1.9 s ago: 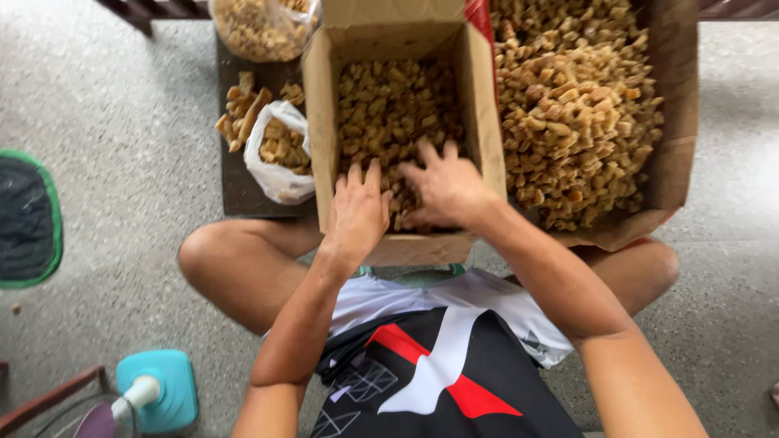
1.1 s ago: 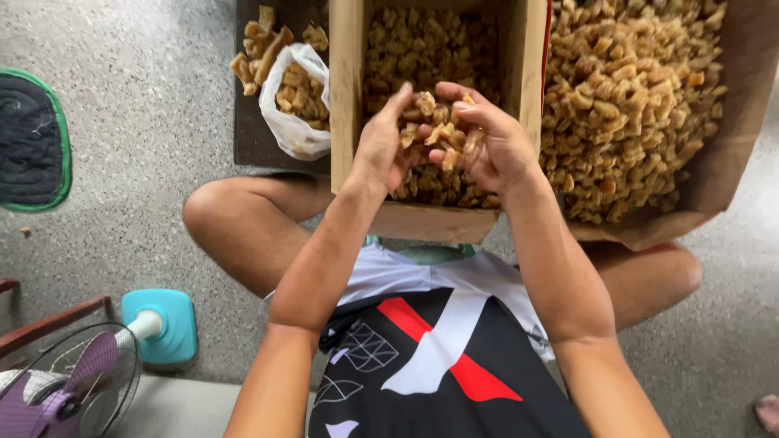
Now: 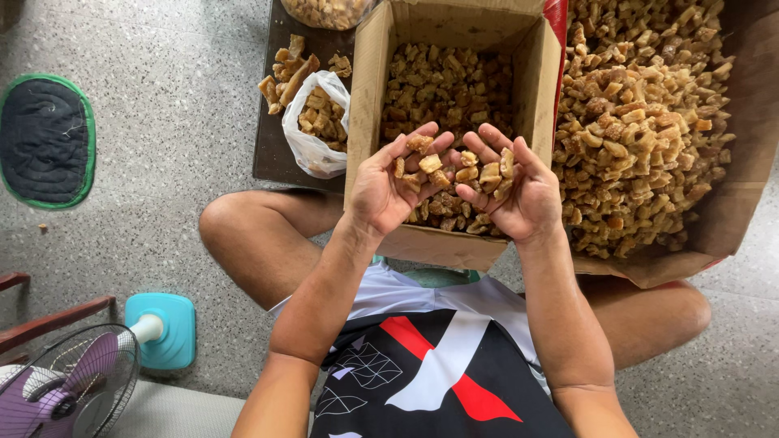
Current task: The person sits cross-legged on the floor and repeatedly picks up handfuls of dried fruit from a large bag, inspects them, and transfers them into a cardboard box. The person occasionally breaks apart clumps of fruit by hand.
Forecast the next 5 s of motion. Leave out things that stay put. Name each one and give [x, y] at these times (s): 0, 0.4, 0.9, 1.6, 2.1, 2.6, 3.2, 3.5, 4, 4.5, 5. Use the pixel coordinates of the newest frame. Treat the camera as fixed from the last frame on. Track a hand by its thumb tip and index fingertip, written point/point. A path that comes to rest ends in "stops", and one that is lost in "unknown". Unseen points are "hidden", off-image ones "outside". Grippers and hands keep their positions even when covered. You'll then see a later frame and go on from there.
handful of dried fruit pieces: [460, 170] [459, 170] [540, 155] hidden hidden hidden hidden hidden hidden hidden hidden
handful of dried fruit pieces: hidden hidden hidden hidden hidden [470, 156] [483, 159] [479, 163] [474, 173] [485, 184] [476, 187]
left hand: [398, 136]/[433, 126] [396, 136]/[427, 118] [405, 158]/[442, 143] [422, 169]/[412, 128] [439, 170]/[432, 136] [410, 135]/[432, 130] [414, 146]/[421, 131] [432, 152]/[442, 136] [435, 153]/[453, 131] [475, 176]/[491, 160] [449, 151]/[462, 139]
right hand: [525, 138]/[485, 129] [527, 145]/[487, 134] [565, 124]/[545, 120] [437, 194]/[428, 125] [445, 193]/[446, 144] [508, 125]/[470, 116] [523, 127]/[475, 119] [520, 128]/[468, 124] [512, 133]/[460, 133] [527, 136]/[459, 155] [507, 142]/[454, 148]

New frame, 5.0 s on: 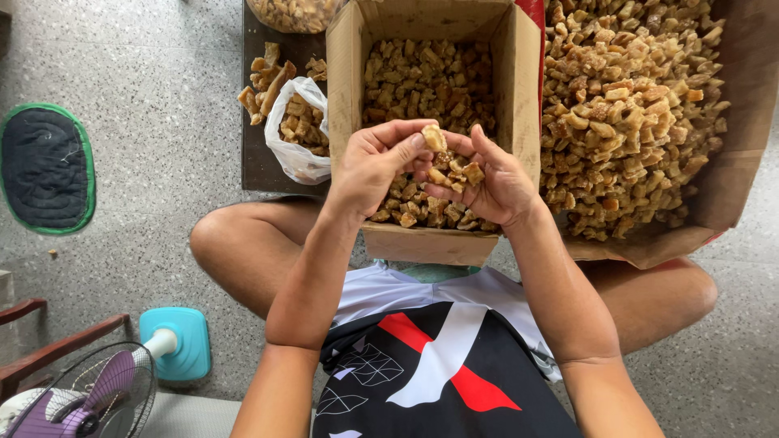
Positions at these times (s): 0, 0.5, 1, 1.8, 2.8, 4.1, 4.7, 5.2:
handful of dried fruit pieces: [456, 173] [585, 104] hidden hidden hidden hidden hidden hidden
left hand: [421, 139]/[434, 125] [412, 176]/[416, 161] [422, 206]/[429, 176] [540, 164]/[566, 104] [518, 30]/outside [544, 184]/[555, 181] [407, 182]/[402, 160] [408, 195]/[407, 155]
right hand: [482, 124]/[431, 135] [588, 67]/[586, 55] [549, 169]/[608, 107] [585, 147]/[636, 91] unknown

